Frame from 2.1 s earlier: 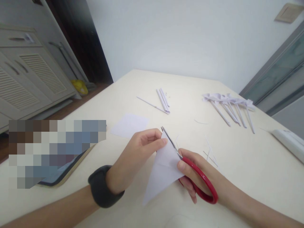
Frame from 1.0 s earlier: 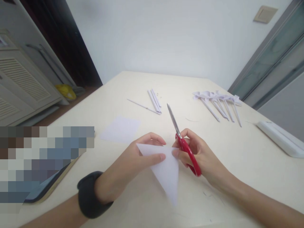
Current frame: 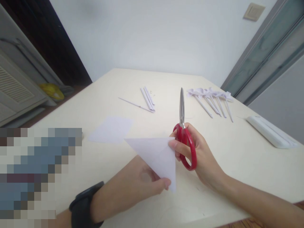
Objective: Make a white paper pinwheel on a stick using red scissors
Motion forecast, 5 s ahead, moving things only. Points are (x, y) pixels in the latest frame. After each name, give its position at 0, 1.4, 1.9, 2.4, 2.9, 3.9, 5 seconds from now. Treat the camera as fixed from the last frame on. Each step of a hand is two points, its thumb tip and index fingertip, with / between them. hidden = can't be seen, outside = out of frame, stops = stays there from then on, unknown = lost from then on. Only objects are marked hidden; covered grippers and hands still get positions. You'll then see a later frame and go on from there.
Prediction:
red-handled scissors: (183, 132) (167, 160) (166, 159) (167, 159) (166, 160) stops
creased white paper square: (159, 155) (105, 121) (115, 127) (114, 127) (115, 127) (113, 128) (117, 133)
left hand: (169, 179)/(172, 183) (140, 132)/(133, 149) (146, 140)/(139, 153) (147, 140)/(138, 153) (147, 140)/(137, 155) (144, 139)/(137, 158) (148, 145)/(142, 162)
right hand: (173, 141)/(180, 139) (163, 169)/(165, 170) (162, 165)/(162, 170) (163, 164)/(165, 169) (159, 167)/(167, 170) (159, 167)/(165, 171) (160, 168)/(163, 172)

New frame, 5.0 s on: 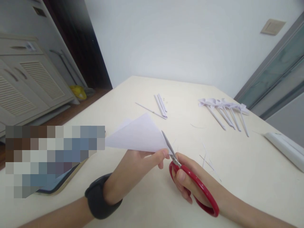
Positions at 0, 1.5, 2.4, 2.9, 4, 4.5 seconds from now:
creased white paper square: (141, 136) (144, 140) (144, 141) (144, 141) (148, 143) (149, 143)
left hand: (166, 149)/(160, 164) (160, 146)/(154, 165) (161, 145)/(155, 163) (159, 142)/(154, 159) (163, 147)/(156, 166) (162, 145)/(157, 161)
right hand: (177, 172)/(177, 177) (176, 174)/(177, 181) (170, 174)/(177, 177) (179, 172)/(181, 181) (174, 172)/(178, 180) (173, 173)/(179, 178)

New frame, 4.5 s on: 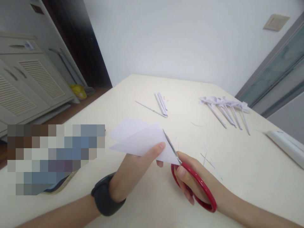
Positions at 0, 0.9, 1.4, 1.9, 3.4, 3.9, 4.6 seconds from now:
red-handled scissors: (183, 166) (183, 166) (183, 167) (182, 167) (188, 162) (187, 162) (185, 165)
creased white paper square: (149, 141) (152, 144) (151, 144) (152, 144) (158, 151) (155, 155) (160, 164)
left hand: (162, 144)/(158, 160) (162, 144)/(156, 160) (163, 144)/(155, 159) (164, 145)/(155, 161) (161, 135)/(156, 144) (161, 137)/(156, 147) (166, 145)/(161, 155)
right hand: (173, 171)/(179, 177) (179, 169)/(179, 180) (178, 171)/(170, 176) (176, 170)/(170, 176) (183, 162)/(190, 182) (182, 162)/(187, 182) (177, 168)/(186, 179)

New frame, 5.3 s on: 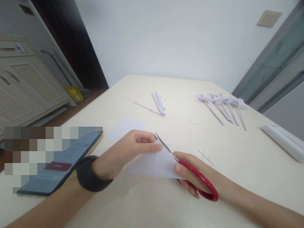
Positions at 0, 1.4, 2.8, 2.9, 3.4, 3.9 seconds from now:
red-handled scissors: (181, 163) (189, 139) (189, 142) stops
creased white paper square: (157, 165) (162, 149) (167, 147) stops
left hand: (163, 146)/(158, 154) (154, 143)/(157, 134) (169, 154)/(172, 152) (169, 155)/(173, 153) (168, 146)/(174, 148) (167, 139)/(171, 140)
right hand: (172, 170)/(181, 177) (182, 153)/(186, 146) (188, 137)/(183, 137) (188, 138)/(183, 138) (184, 148)/(180, 136) (182, 151)/(178, 134)

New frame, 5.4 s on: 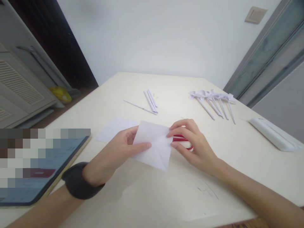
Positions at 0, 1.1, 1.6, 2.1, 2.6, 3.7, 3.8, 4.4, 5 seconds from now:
red-handled scissors: (179, 139) (179, 139) (179, 139) (179, 139) (179, 139) (175, 138) (175, 139) (191, 120) (194, 120)
creased white paper square: (153, 144) (159, 151) (158, 145) (157, 139) (162, 133) (151, 120) (150, 118) (156, 119) (166, 128)
left hand: (153, 144)/(158, 133) (161, 148)/(166, 147) (155, 144)/(160, 142) (148, 135)/(155, 142) (148, 135)/(155, 137) (137, 121)/(143, 129) (138, 121)/(143, 127) (144, 128)/(147, 133) (157, 142)/(162, 139)
right hand: (173, 144)/(168, 139) (177, 135)/(178, 126) (180, 132)/(181, 126) (177, 133)/(178, 142) (183, 125)/(185, 139) (181, 143)/(175, 137) (181, 143)/(176, 139) (187, 125)/(187, 125) (186, 125)/(187, 122)

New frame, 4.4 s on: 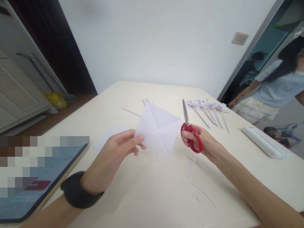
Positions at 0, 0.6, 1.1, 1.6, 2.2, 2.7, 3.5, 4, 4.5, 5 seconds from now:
red-handled scissors: (189, 129) (191, 129) (190, 129) (183, 137) (164, 162) (167, 161) (167, 161) stops
creased white paper square: (156, 129) (165, 137) (148, 122) (145, 119) (139, 116) (139, 125) (139, 122) stops
left hand: (145, 138)/(148, 142) (158, 151)/(162, 148) (146, 140)/(146, 141) (143, 137)/(144, 140) (142, 137)/(143, 139) (145, 140)/(146, 149) (145, 139)/(145, 143) (145, 141)/(146, 148) (147, 142)/(147, 144) (147, 141)/(147, 145)
right hand: (185, 134)/(185, 134) (184, 135)/(185, 131) (192, 127)/(189, 138) (192, 135)/(169, 150) (169, 180)/(156, 177) (170, 170)/(156, 177) (174, 167)/(157, 178) (175, 166)/(157, 180) (173, 160)/(156, 180) (171, 159)/(156, 180)

